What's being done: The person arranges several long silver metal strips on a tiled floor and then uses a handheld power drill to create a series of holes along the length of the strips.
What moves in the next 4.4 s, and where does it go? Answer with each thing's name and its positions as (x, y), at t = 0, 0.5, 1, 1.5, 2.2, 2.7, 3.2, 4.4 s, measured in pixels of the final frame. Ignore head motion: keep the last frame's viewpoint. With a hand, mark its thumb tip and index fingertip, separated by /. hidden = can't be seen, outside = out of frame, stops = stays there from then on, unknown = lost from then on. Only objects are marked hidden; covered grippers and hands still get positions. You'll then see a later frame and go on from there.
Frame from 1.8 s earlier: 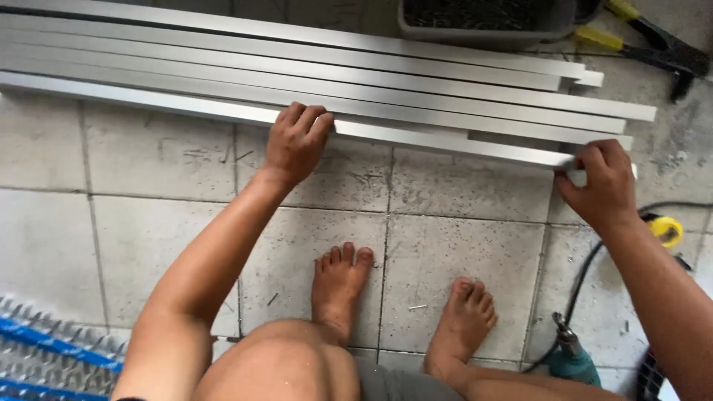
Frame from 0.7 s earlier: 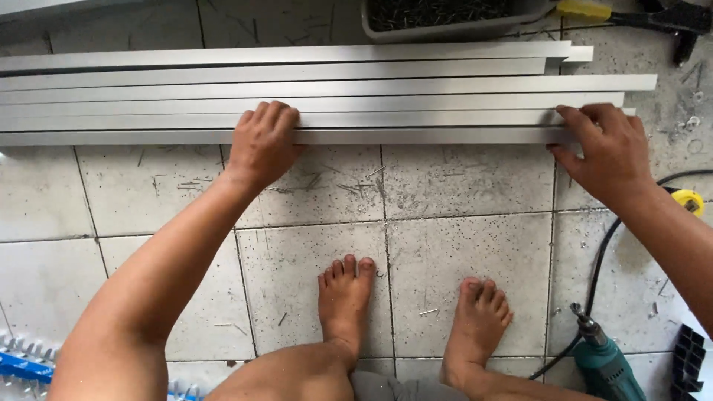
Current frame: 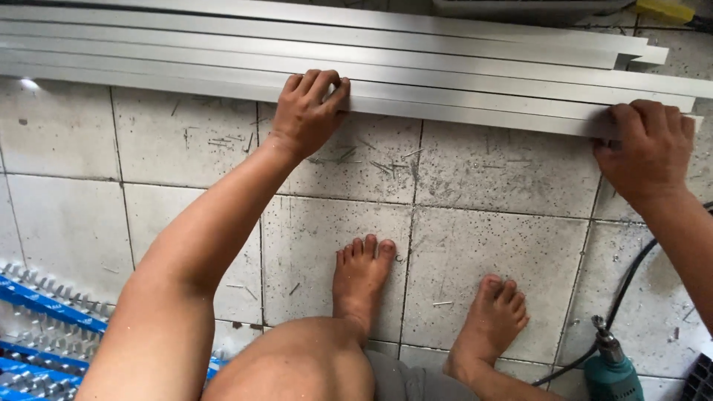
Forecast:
silver metal strip 1: (351, 106) (345, 116) (319, 216) (351, 141) (344, 143) (332, 219) (331, 215) (315, 216)
silver metal strip 2: (351, 90) (342, 102) (318, 203) (354, 128) (346, 131) (333, 206) (332, 203) (316, 205)
silver metal strip 3: hidden hidden (360, 88) (360, 88) (360, 88) (360, 88) (360, 88) (341, 133)
left hand: (347, 104)/(349, 81) (324, 105)/(334, 89) (322, 223)/(334, 195) (335, 144)/(343, 118) (318, 145)/(333, 117) (320, 222)/(331, 195) (406, 188)/(435, 161) (328, 132)/(328, 120)
right hand: (606, 141)/(616, 111) (605, 158)/(615, 113) (534, 256)/(531, 229) (563, 169)/(562, 137) (549, 184)/(546, 148) (532, 255)/(530, 219) (506, 237)/(514, 214) (577, 188)/(589, 161)

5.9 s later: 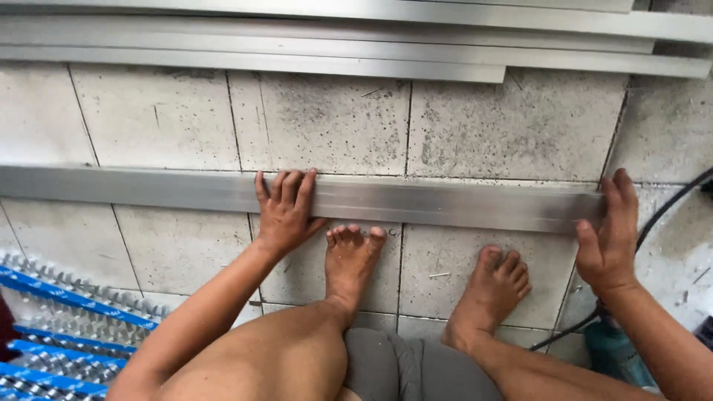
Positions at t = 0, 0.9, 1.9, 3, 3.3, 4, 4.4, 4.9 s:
shorter silver metal strip: (256, 62) (233, 107) (263, 152) (239, 163) (259, 172) (272, 175) (323, 190) (323, 190)
silver metal strip 4: (356, 50) (326, 61) (343, 100) (307, 153) (316, 160) stops
silver metal strip 5: (334, 31) (334, 31) (334, 31) (334, 31) (334, 31) (334, 31) (314, 32) (286, 59)
silver metal strip 7: (356, 9) (356, 9) (356, 9) (356, 9) (356, 9) (356, 9) (356, 9) (325, 14)
left hand: (327, 219)/(311, 170) (337, 136)/(336, 111) (369, 157)/(368, 160) (254, 161)/(236, 139) (293, 171)/(282, 151) (316, 162)/(302, 149) (314, 77)/(301, 25) (305, 65)/(305, 41)
right hand: (584, 222)/(606, 180) (570, 86)/(582, 72) (538, 139)/(535, 120) (486, 183)/(480, 157) (542, 174)/(542, 153) (610, 130)/(622, 115) (620, 80)/(631, 49) (645, 46)/(666, 7)

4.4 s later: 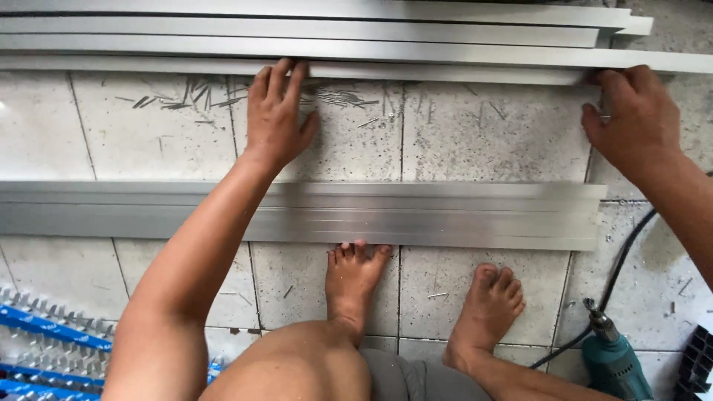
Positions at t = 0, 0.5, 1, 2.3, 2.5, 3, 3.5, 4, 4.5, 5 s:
silver metal strip 5: (317, 70) (292, 93) (291, 88) (351, 180) (359, 187) (350, 186) (345, 185) (341, 190) (320, 194) (293, 193)
silver metal strip 6: hidden hidden (393, 91) (393, 91) (393, 91) (393, 91) (393, 91) (393, 91) (393, 91) (291, 109)
silver metal strip 7: (356, 51) (329, 54) (411, 72) (411, 72) (411, 72) (411, 72) (411, 72) (411, 72) (358, 71) (311, 93)
left hand: (315, 108)/(303, 63) (306, 98)/(307, 77) (295, 101)/(264, 66) (307, 259)/(313, 180) (304, 253)/(316, 184) (327, 257)/(318, 183) (329, 252)/(319, 184) (319, 260)/(329, 189) (322, 268)/(327, 198) (299, 147)/(270, 97)
right hand: (592, 107)/(599, 81) (611, 78)/(626, 45) (627, 119)/(622, 129) (621, 190)/(597, 171) (626, 201)/(605, 177) (609, 262)/(586, 249) (613, 235)/(595, 220) (619, 200)/(608, 175) (580, 109)/(620, 54) unknown

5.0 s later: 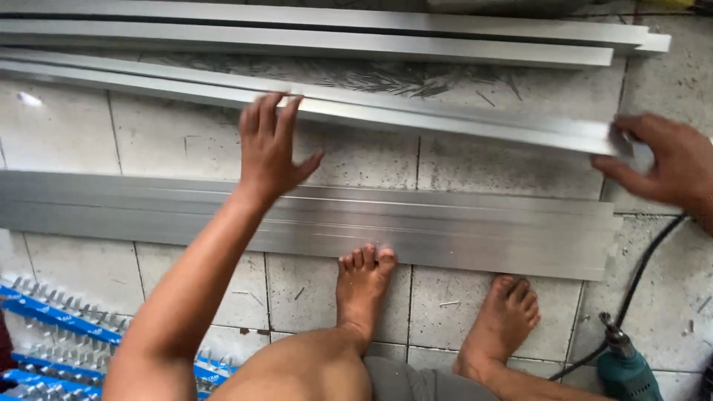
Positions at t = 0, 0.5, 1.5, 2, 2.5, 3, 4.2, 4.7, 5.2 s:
silver metal strip 6: (317, 110) (320, 176) (307, 179) (301, 177) (301, 177) (309, 184) stops
silver metal strip 7: (334, 98) (341, 170) (354, 138) (317, 140) (310, 152) (310, 172) stops
silver metal strip 8: (312, 42) (312, 42) (312, 42) (312, 42) (312, 42) (312, 42) (307, 135) (303, 151) (294, 159)
silver metal strip 9: (329, 18) (329, 18) (329, 18) (329, 18) (329, 18) (329, 18) (329, 18) (329, 18) (303, 110)
left hand: (321, 148)/(298, 99) (299, 182)/(321, 150) (326, 159)/(344, 121) (359, 154)/(356, 133) (321, 163)/(310, 145) (310, 185)/(307, 162) (313, 142)/(323, 125) (331, 162)/(328, 148) (326, 137)/(319, 110)

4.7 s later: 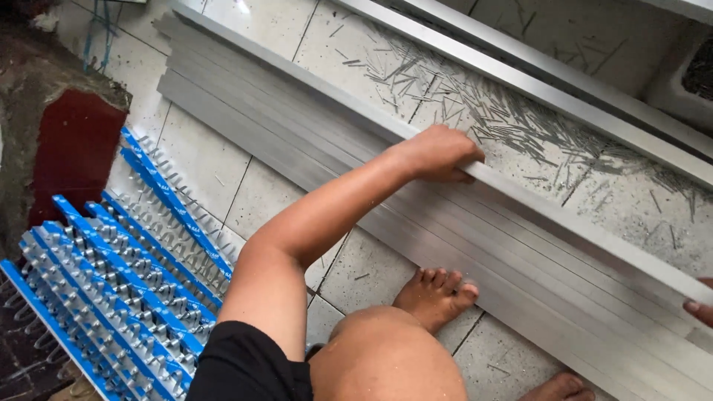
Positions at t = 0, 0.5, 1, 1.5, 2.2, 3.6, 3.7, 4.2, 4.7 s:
silver metal strip 1: (401, 246) (401, 246) (401, 246) (401, 246) (401, 246) (401, 246) (401, 246) (434, 264) (444, 260)
silver metal strip 2: (408, 235) (408, 235) (408, 235) (408, 235) (408, 235) (408, 235) (408, 235) (443, 255) (452, 251)
silver metal strip 3: (414, 225) (414, 225) (414, 225) (414, 225) (414, 225) (414, 225) (414, 225) (451, 246) (459, 242)
shorter silver metal strip: (365, 195) (365, 195) (365, 195) (365, 195) (365, 195) (365, 195) (365, 195) (399, 206) (413, 208)
silver metal strip 4: (427, 206) (427, 206) (427, 206) (427, 206) (427, 206) (427, 206) (427, 206) (445, 219) (429, 209)
silver metal strip 5: (433, 196) (433, 196) (433, 196) (433, 196) (433, 196) (433, 196) (433, 196) (464, 214) (453, 204)
silver metal strip 6: (439, 186) (439, 186) (439, 186) (439, 186) (439, 186) (439, 186) (439, 186) (466, 200) (454, 191)
silver metal strip 7: (444, 177) (444, 177) (444, 177) (444, 177) (444, 177) (444, 177) (444, 177) (472, 189) (466, 182)
silver metal strip 8: (451, 159) (443, 162) (443, 162) (456, 158) (460, 159) (489, 182) (483, 181) (498, 186) (486, 177)
silver metal strip 9: (479, 62) (441, 122) (442, 157) (458, 137) (462, 145) (577, 199) (595, 192) stops
left hand: (469, 181)/(472, 168) (488, 158)/(493, 132) (465, 183)/(470, 161) (473, 155)/(485, 134) (462, 166)/(478, 144) (507, 240)/(529, 197) (508, 242)/(530, 199) (531, 257)/(563, 228) (526, 282)/(540, 220)

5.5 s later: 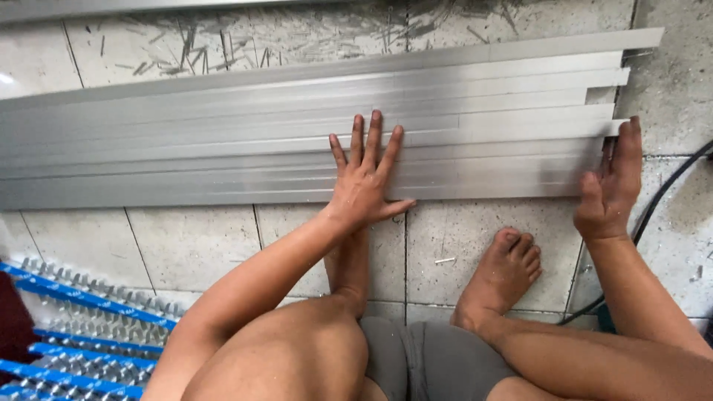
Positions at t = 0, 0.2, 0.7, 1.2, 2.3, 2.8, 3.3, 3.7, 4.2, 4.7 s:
silver metal strip 1: (301, 197) (301, 197) (301, 197) (301, 197) (301, 197) (321, 206) (313, 221) stops
silver metal strip 2: (301, 185) (301, 185) (301, 185) (301, 185) (301, 185) (321, 194) (312, 209) stops
silver metal strip 3: (301, 174) (301, 174) (301, 174) (301, 174) (301, 174) (320, 182) (311, 197) stops
shorter silver metal strip: (267, 164) (267, 164) (267, 164) (267, 164) (267, 164) (282, 170) (273, 186) (280, 183) stops
silver metal strip 4: (306, 148) (308, 151) (303, 153) (303, 165) (313, 166) (312, 155) (311, 148) (319, 145) (315, 170) (319, 166)
silver metal strip 5: (306, 134) (306, 134) (306, 134) (306, 134) (318, 150) (314, 140) (311, 135) (320, 131) (314, 156) (319, 154)
silver metal strip 6: (301, 119) (301, 119) (301, 119) (301, 119) (312, 137) (308, 126) (305, 121) (314, 118) (309, 144) (314, 141)
silver metal strip 7: (312, 102) (312, 102) (312, 102) (312, 102) (322, 124) (318, 112) (314, 106) (324, 102) (318, 129) (325, 129)
silver metal strip 8: (312, 88) (312, 88) (312, 88) (312, 88) (323, 110) (318, 97) (313, 91) (323, 88) (318, 116) (325, 116)
silver metal strip 9: (329, 70) (329, 70) (329, 70) (329, 70) (344, 93) (341, 79) (334, 73) (345, 70) (338, 101) (340, 101)
left hand: (416, 206)/(400, 129) (391, 166)/(385, 135) (382, 151)/(376, 142) (384, 162)/(383, 157) (397, 126)/(388, 81) (413, 163)/(404, 71) (409, 153)/(403, 62) (410, 151)/(405, 60) (407, 180)/(405, 100) (431, 210)/(423, 127)
right hand: (592, 174)/(626, 128) (606, 157)/(637, 127) (620, 137)/(637, 124) (601, 150)/(611, 144) (510, 230)/(563, 152) (501, 219)/(528, 160) (498, 236)/(514, 180) (462, 203)/(477, 159) (662, 159)/(662, 144) (600, 183)/(626, 141)

